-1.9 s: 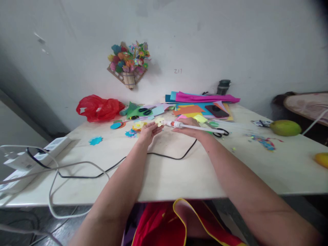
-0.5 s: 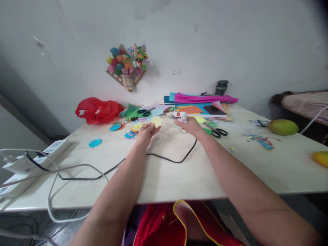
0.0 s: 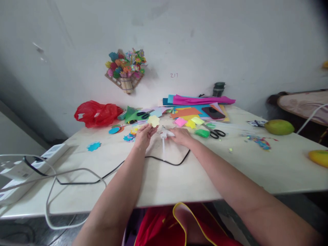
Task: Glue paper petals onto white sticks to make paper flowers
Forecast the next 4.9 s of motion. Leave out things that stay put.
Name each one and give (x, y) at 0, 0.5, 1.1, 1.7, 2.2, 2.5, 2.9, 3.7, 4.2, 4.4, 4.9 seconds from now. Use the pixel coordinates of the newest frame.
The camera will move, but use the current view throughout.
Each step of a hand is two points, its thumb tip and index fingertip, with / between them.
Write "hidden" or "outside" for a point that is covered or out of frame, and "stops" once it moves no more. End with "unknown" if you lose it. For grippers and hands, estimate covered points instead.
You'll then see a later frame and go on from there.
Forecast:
pale yellow paper flower: (153, 121) (158, 123) (161, 125) (162, 126) (164, 128) (164, 129) (165, 130) (167, 131) (167, 130) (168, 130) (169, 132)
small yellow paper flower center: hidden hidden hidden hidden (175, 120) (172, 122) (168, 126) (167, 127) stops
left hand: (152, 125)/(151, 124) (156, 127)/(155, 126) (159, 128)/(159, 127) (160, 128)/(160, 129) (161, 130)/(161, 129) (162, 129)/(161, 130) (163, 130)/(162, 131) (165, 131)/(163, 131) (165, 130)/(163, 130) (165, 131)/(163, 130) (167, 132)/(165, 130)
right hand: (170, 136)/(168, 131) (173, 129)/(173, 128) (184, 129)/(183, 129) (182, 124)/(180, 123) (177, 120)/(175, 121) (172, 123)/(171, 123) (168, 127)/(167, 126) (168, 128)/(167, 127) (171, 123)/(170, 123) (169, 124)/(172, 129) (168, 128)/(174, 132)

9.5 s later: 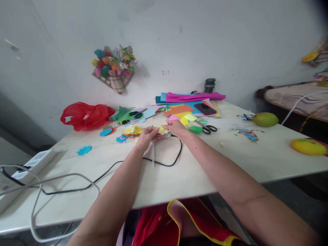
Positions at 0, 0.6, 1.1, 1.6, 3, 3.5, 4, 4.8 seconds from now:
right hand: (161, 126)/(167, 129) (163, 121)/(166, 127) (161, 126)/(165, 130) (161, 125)/(165, 129) (182, 115)/(185, 121) (162, 122)/(164, 127) (159, 125)/(165, 129) (159, 128)/(164, 130)

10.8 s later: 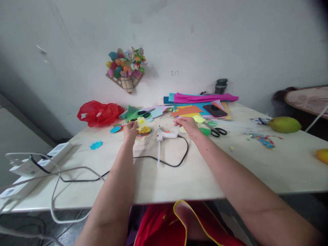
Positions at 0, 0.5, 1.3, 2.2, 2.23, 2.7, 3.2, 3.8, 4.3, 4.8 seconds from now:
small yellow paper flower center: (141, 122) (137, 127) stops
clear packet of yellow paper: (192, 122) (192, 122) (192, 122) (192, 122) (192, 122) (192, 122) (194, 119) (173, 126) (170, 129) (170, 129)
left hand: (138, 122)/(138, 124) (132, 127)/(132, 129) (155, 123)/(156, 125) (171, 132)/(170, 134) (171, 131)/(170, 134) (170, 131)/(169, 134) (170, 131)/(169, 133) (176, 136)/(170, 119) (174, 134)/(169, 126) (175, 134)/(170, 127)
right hand: (176, 119)/(175, 123) (176, 120)/(176, 122) (194, 118)/(194, 120) (201, 125)/(199, 123) (201, 125)/(199, 123) (198, 125)/(198, 123) (198, 117)/(198, 116) (180, 121)/(180, 119) (177, 124)/(176, 123) (176, 126)/(175, 126)

